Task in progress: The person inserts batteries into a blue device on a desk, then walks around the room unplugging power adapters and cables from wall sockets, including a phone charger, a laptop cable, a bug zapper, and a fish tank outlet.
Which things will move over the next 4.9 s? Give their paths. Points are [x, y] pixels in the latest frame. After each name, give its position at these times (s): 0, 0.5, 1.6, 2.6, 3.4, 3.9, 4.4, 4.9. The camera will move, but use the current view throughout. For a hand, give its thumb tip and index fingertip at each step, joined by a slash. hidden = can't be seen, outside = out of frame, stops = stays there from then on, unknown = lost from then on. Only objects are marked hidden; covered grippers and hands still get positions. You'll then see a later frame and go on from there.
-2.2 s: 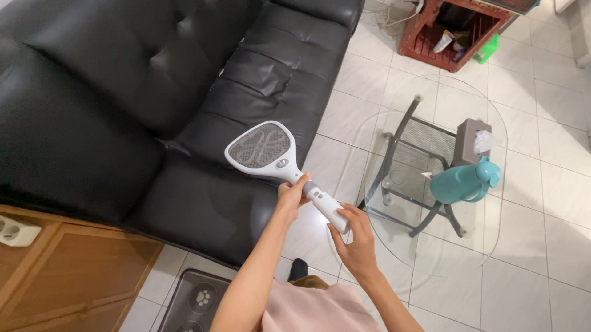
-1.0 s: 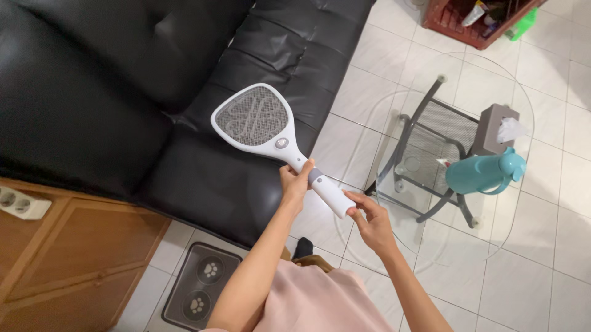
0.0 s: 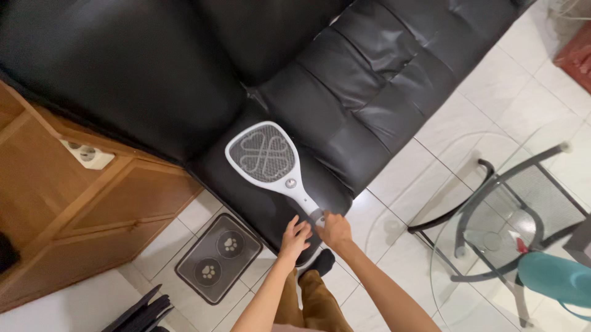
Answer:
white electric bug zapper racket: [283, 174] [272, 166] [279, 146] hidden hidden hidden hidden hidden
left hand: [310, 221]/[297, 212] [279, 231]/[277, 228] [400, 200]/[404, 199] [548, 90]/[546, 93] outside/[589, 3] outside outside outside/[585, 14]
right hand: [316, 228]/[324, 215] [305, 221]/[313, 205] [477, 242]/[472, 234] outside outside outside outside outside

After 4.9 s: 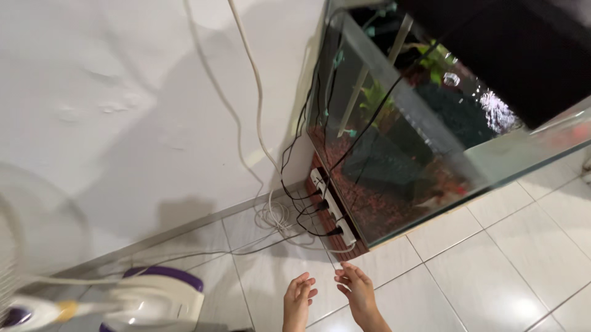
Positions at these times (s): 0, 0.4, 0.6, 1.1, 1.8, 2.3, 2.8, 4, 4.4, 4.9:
black power plug with cord: [335, 231] [335, 231] [335, 231] [335, 231] [332, 242] [322, 241] [307, 243] [253, 242] stops
left hand: [307, 278]/[308, 271] [306, 259]/[307, 255] [307, 253]/[309, 247] [321, 254]/[322, 237] [327, 249]/[331, 232] [328, 247]/[331, 229] [324, 241]/[324, 223] [308, 244]/[304, 221] [307, 242]/[304, 219] [305, 242]/[298, 217]
right hand: [346, 262]/[339, 259] [341, 246]/[335, 246] [346, 244]/[341, 244] [354, 239]/[347, 239] [358, 230]/[353, 234] [359, 227]/[355, 231] [355, 229]/[349, 233] [348, 219]/[344, 220] [349, 211]/[344, 216] [349, 211]/[345, 217]

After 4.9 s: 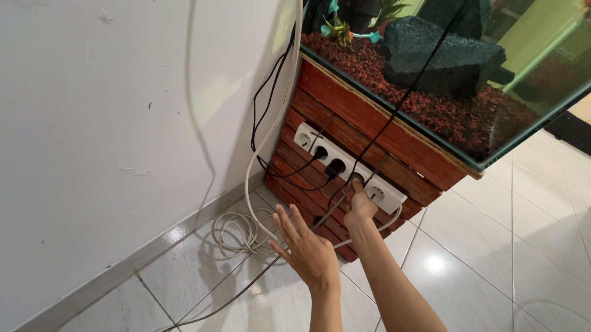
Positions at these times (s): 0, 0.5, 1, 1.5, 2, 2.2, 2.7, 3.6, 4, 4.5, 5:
gray power plug with cord: [356, 180] [357, 180] [329, 211] [328, 229] hidden hidden hidden hidden hidden hidden hidden
bulky black adapter plug with cord: [334, 169] [334, 169] [334, 169] [334, 169] [334, 169] [334, 169] [333, 169] [299, 196] hidden hidden hidden
left hand: [311, 240]/[290, 205] [311, 238]/[290, 206] [306, 237]/[284, 207] [307, 235]/[282, 209] [305, 236]/[282, 208] [305, 237]/[281, 207] [303, 236]/[281, 204] [306, 220]/[284, 188] [299, 226]/[278, 193] [296, 223]/[277, 193] [294, 221]/[276, 194]
right hand: [354, 174]/[351, 184] [354, 173]/[349, 186] [324, 202]/[315, 217] [321, 220]/[316, 231] [342, 175]/[334, 176] [340, 171]/[330, 179] [335, 162]/[333, 177] [294, 192]/[286, 207] [273, 227]/[273, 221] [313, 149]/[307, 163] [311, 145]/[314, 161]

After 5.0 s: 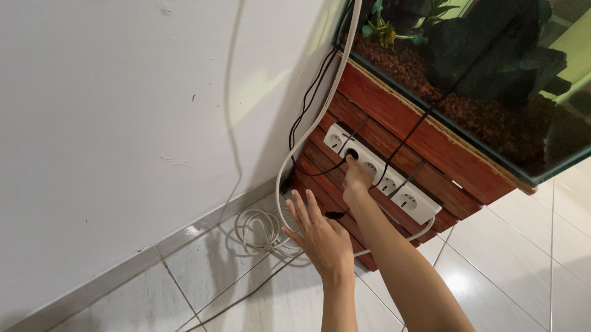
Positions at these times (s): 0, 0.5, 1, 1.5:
small black power plug with cord: [351, 155] [351, 155] [334, 181] hidden
left hand: [325, 221]/[308, 192] [325, 220]/[307, 192] [326, 217]/[309, 187] [333, 223]/[320, 185]
right hand: [346, 146]/[349, 162] [347, 147]/[349, 161] [329, 173]/[324, 187] [334, 200]/[327, 207]

